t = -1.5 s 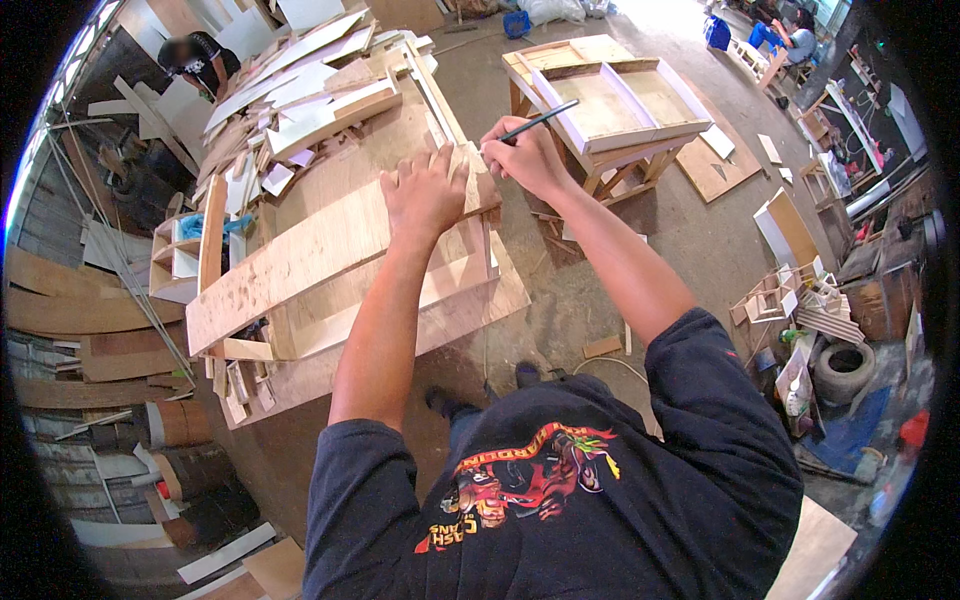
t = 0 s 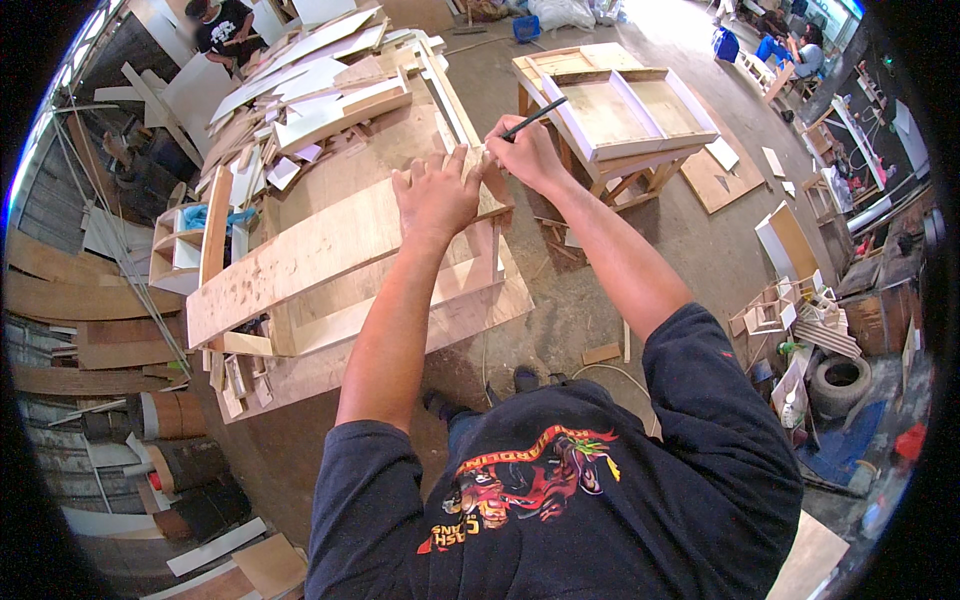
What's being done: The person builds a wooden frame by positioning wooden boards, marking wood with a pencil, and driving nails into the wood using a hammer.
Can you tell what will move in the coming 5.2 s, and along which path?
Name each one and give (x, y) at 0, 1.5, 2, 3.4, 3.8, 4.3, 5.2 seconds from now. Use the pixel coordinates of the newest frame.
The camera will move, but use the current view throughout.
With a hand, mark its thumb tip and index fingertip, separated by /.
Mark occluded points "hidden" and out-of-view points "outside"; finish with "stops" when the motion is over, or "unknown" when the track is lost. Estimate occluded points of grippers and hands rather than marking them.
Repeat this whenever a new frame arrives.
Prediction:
dark pencil: (530, 120) (381, 328) (292, 400) hidden hidden (257, 382) (257, 382)
long knotty plywood board: (339, 240) (308, 272) stops
black plastic bag: hidden hidden (210, 341) (205, 316) (221, 317) (212, 319) (211, 326)
left hand: (478, 168)/(459, 146) (321, 298)/(310, 280) (271, 391)/(286, 388) (250, 310)/(253, 305) (257, 332)/(258, 322) (249, 321)/(253, 317) (252, 325)/(256, 321)
right hand: (491, 139)/(495, 146) (351, 301)/(345, 297) (282, 391)/(273, 384) (264, 320)/(265, 311) (283, 312)/(292, 317) (280, 314)/(286, 313) (277, 317)/(279, 324)

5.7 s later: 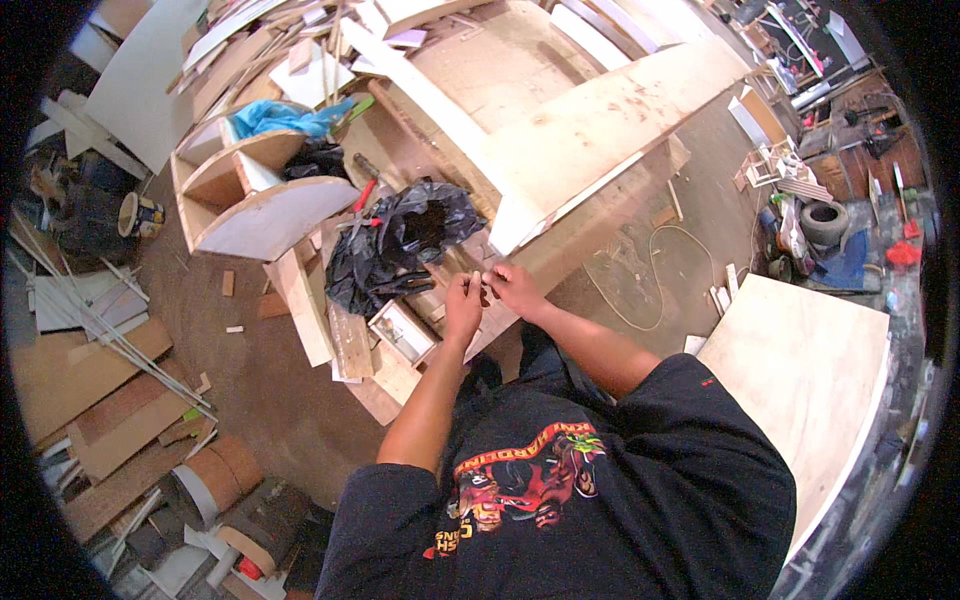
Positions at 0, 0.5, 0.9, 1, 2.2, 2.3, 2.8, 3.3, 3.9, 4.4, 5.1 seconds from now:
long knotty plywood board: (622, 120) (622, 120) (622, 120) (622, 120) (622, 120) (622, 120) (622, 120) (627, 65) (644, 81) (621, 200) (599, 206)
large wooden frame with uprights: (525, 219) (525, 219) (525, 219) (525, 219) (542, 172) (542, 173) (552, 185) (567, 154) stops
left hand: (478, 273)/(480, 281) (553, 244)/(556, 253) (559, 238)/(559, 244) (542, 251)/(536, 255) (450, 291)/(445, 277) (450, 289)/(446, 275) (454, 262)/(461, 260) (539, 176)/(530, 157) (569, 151)/(541, 140) (557, 267)/(550, 260) (540, 263)/(551, 280)
right hand: (484, 274)/(492, 283) (563, 240)/(564, 243) (587, 211)/(588, 216) (596, 198)/(595, 203) (627, 137)/(626, 132) (627, 136)/(627, 131) (614, 139)/(614, 137) (681, 90)/(675, 87) (717, 80)/(715, 80) (668, 181)/(665, 182) (648, 189)/(645, 193)

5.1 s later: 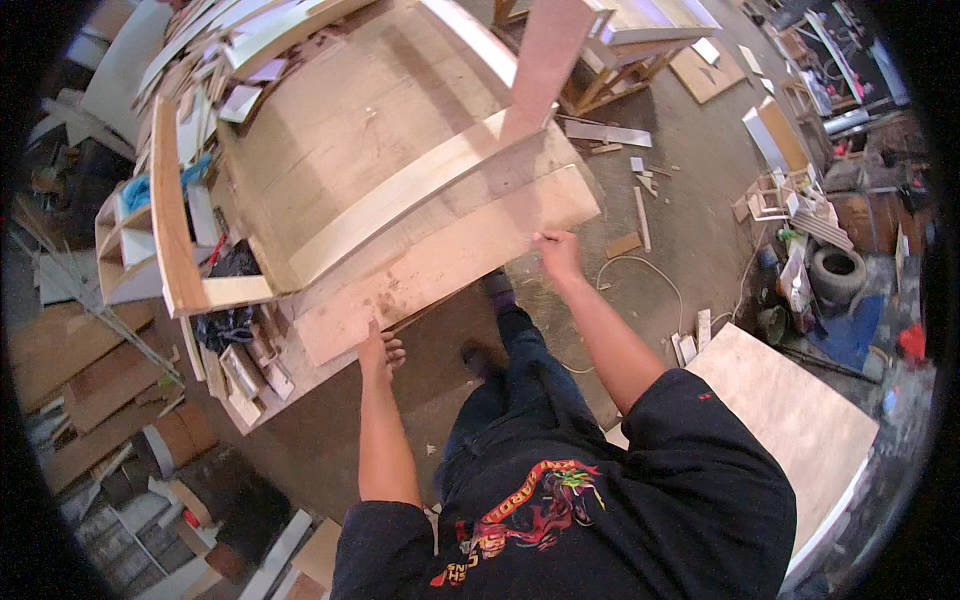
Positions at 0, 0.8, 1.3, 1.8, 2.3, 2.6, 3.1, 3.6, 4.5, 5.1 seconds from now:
wooden-handled hammer: hidden (260, 325) (260, 325) (260, 325) (254, 330) (295, 346) (388, 241) (396, 193) (394, 203) (394, 203)
black plastic bag: (228, 300) (228, 300) (228, 300) (212, 292) (211, 295) (214, 295) (211, 310) stops
left hand: (371, 318)/(391, 334) (384, 332)/(380, 323) (275, 335)/(273, 336) (234, 270)/(240, 272) (229, 267)/(234, 268) (229, 280)/(232, 283) (255, 327)/(253, 327) (300, 332)/(303, 332) (318, 329)/(310, 319) (321, 326)/(309, 316)
right hand: (538, 235)/(537, 238) (385, 318)/(390, 313) (309, 320)/(313, 319) (278, 323)/(289, 317) (280, 356)/(294, 349) (349, 382)/(360, 365) (436, 287)/(453, 275) (437, 226)/(442, 214) (310, 324)/(311, 319) (311, 316)/(312, 312)

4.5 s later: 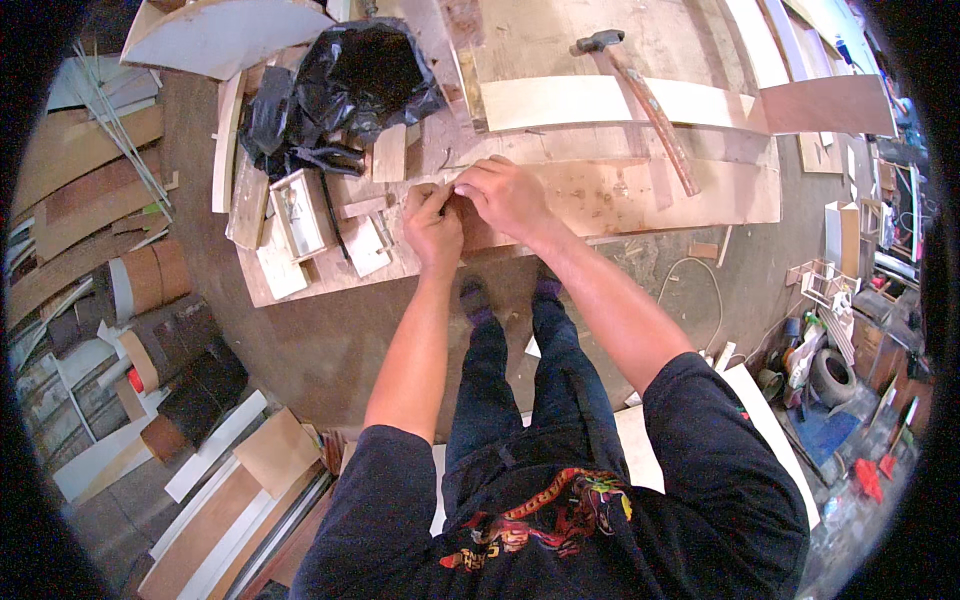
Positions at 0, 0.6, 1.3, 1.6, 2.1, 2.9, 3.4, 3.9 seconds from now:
wooden-handled hammer: (651, 108) (651, 108) (651, 108) (651, 108) (651, 108) (651, 108) (647, 96) (585, 206)
right hand: (462, 188)/(463, 182) (468, 177)/(469, 173) (470, 180)/(469, 176) (471, 179)/(471, 175) (470, 178)/(471, 174) (478, 180)/(476, 170) (646, 116)/(669, 116) (582, 245)/(599, 207)

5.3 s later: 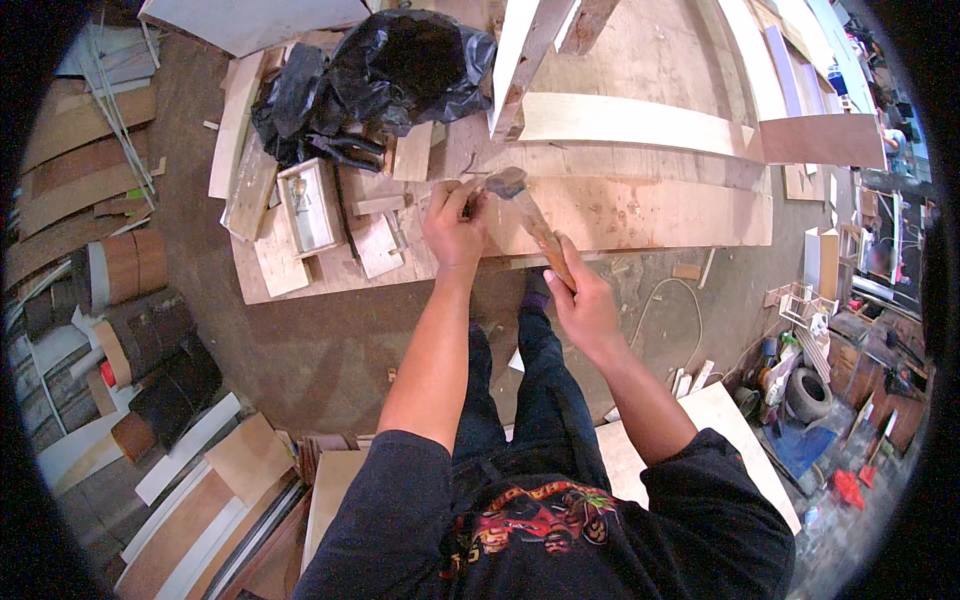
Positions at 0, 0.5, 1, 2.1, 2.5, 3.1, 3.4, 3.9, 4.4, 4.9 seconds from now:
wooden-handled hammer: (546, 243) (534, 241) (540, 238) (658, 211) (664, 208) (658, 209) (651, 212) (663, 218) stops
small nail: hidden hidden hidden hidden hidden hidden hidden (553, 241) (508, 264) (477, 242)
left hand: (479, 200)/(476, 190) (476, 195)/(474, 191) (479, 198)/(475, 189) (557, 178)/(545, 152) (534, 166)/(525, 161) (528, 169)/(521, 172) (546, 164)/(539, 176) (542, 233)/(550, 237) (497, 270)/(494, 252) (477, 244)/(471, 241)
right hand: (550, 276)/(561, 233) (546, 276)/(558, 230) (549, 274)/(558, 228) (655, 234)/(668, 214) (663, 234)/(674, 215) (659, 231)/(669, 211) (650, 229)/(663, 206) (563, 248)/(570, 241) (519, 268)/(525, 266) (579, 228)/(584, 220)

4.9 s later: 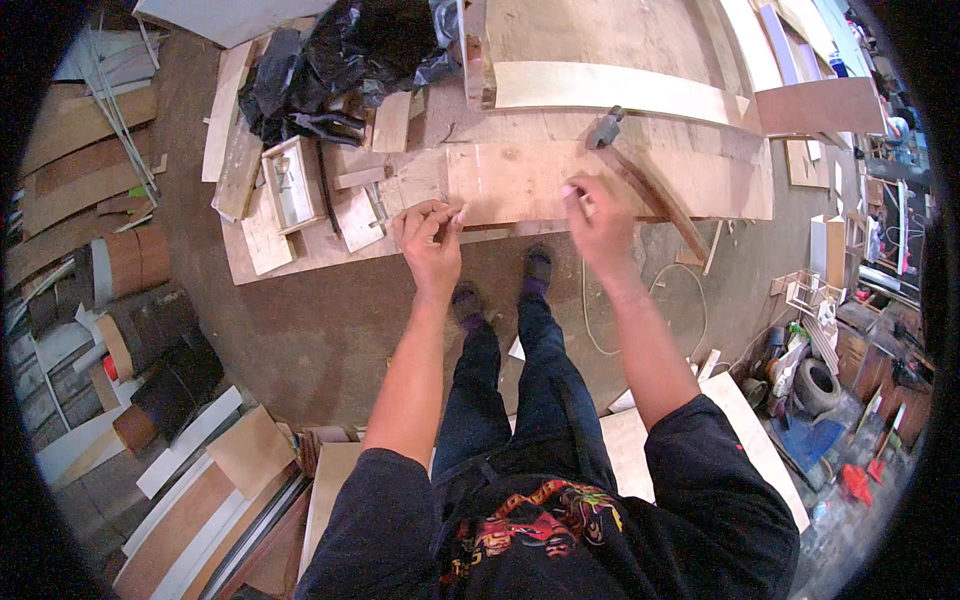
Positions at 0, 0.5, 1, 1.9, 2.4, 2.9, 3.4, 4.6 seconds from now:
wooden-handled hammer: (654, 184) (644, 180) (645, 180) (644, 180) (644, 170) (544, 257) (539, 260) (532, 256)
right hand: (565, 195)/(571, 187) (632, 184)/(650, 167) (634, 184)/(651, 163) (634, 184)/(650, 162) (643, 183)/(654, 174) (538, 270)/(548, 234) (533, 271)/(542, 234) (530, 272)/(540, 236)

